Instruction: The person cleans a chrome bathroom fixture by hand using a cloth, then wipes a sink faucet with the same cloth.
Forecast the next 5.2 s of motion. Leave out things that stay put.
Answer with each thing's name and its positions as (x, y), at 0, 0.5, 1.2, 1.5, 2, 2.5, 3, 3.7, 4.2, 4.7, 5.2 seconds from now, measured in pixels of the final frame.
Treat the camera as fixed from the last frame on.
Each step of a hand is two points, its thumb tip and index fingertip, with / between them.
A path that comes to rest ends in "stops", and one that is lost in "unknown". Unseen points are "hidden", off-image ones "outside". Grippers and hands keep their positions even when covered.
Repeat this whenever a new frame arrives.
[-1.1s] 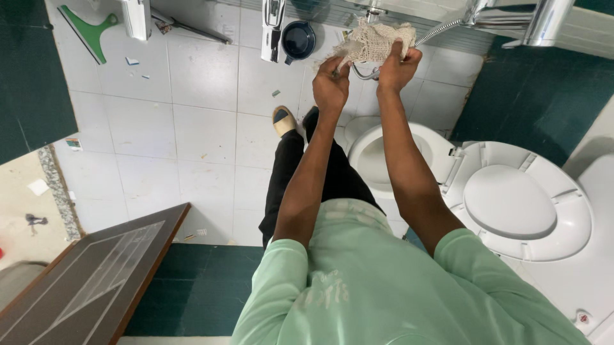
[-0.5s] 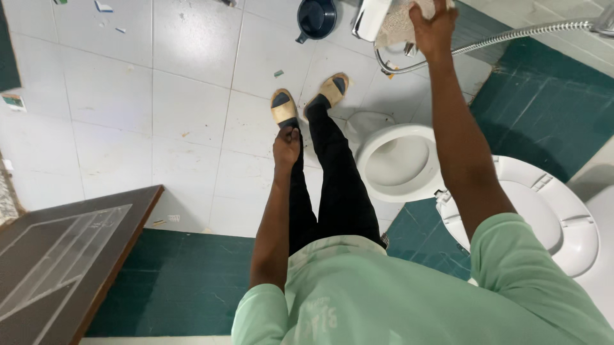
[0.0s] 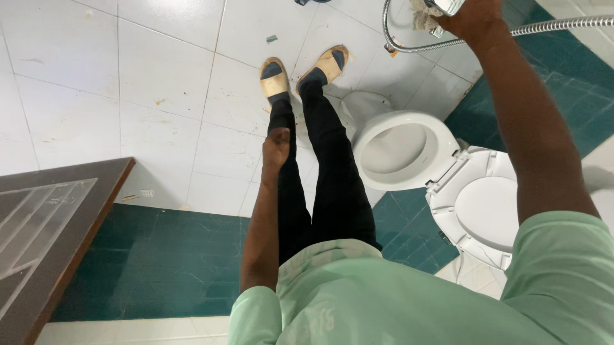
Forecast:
beige mesh cloth: (438, 3) outside outside (415, 16) outside (424, 13) (423, 9) (395, 11) outside (419, 22) (438, 3)
left hand: (286, 131)/(285, 131) (269, 136)/(268, 139) (280, 124)/(278, 127) (279, 128)/(277, 132) (275, 128)/(274, 129) (277, 129)/(275, 131) (278, 127)/(277, 129) (278, 130)/(276, 132) (273, 133)/(272, 135) (276, 131)/(276, 131) (276, 130)/(276, 132)

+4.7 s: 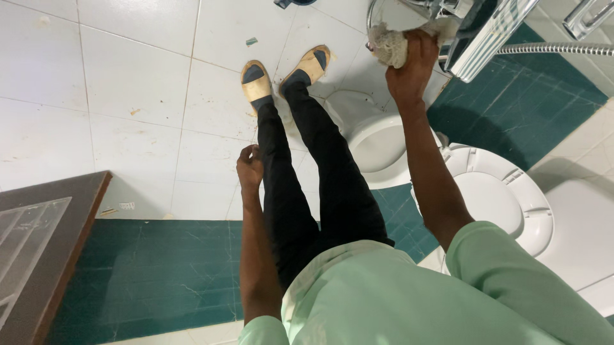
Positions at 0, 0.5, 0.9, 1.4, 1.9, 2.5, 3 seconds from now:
beige mesh cloth: (398, 43) (412, 24) (416, 30) (366, 98) (341, 139) (390, 149) (324, 130)
left hand: (256, 146)/(255, 146) (257, 146)/(255, 147) (259, 146)/(257, 146) (267, 140)/(265, 141) (273, 141)/(270, 141) (255, 156)/(254, 153) (217, 196)/(222, 195)
right hand: (395, 55)/(401, 36) (417, 35)/(422, 30) (462, 28)/(438, 15) (369, 101)/(377, 83) (342, 138)/(348, 119) (375, 150)/(380, 142) (322, 130)/(331, 117)

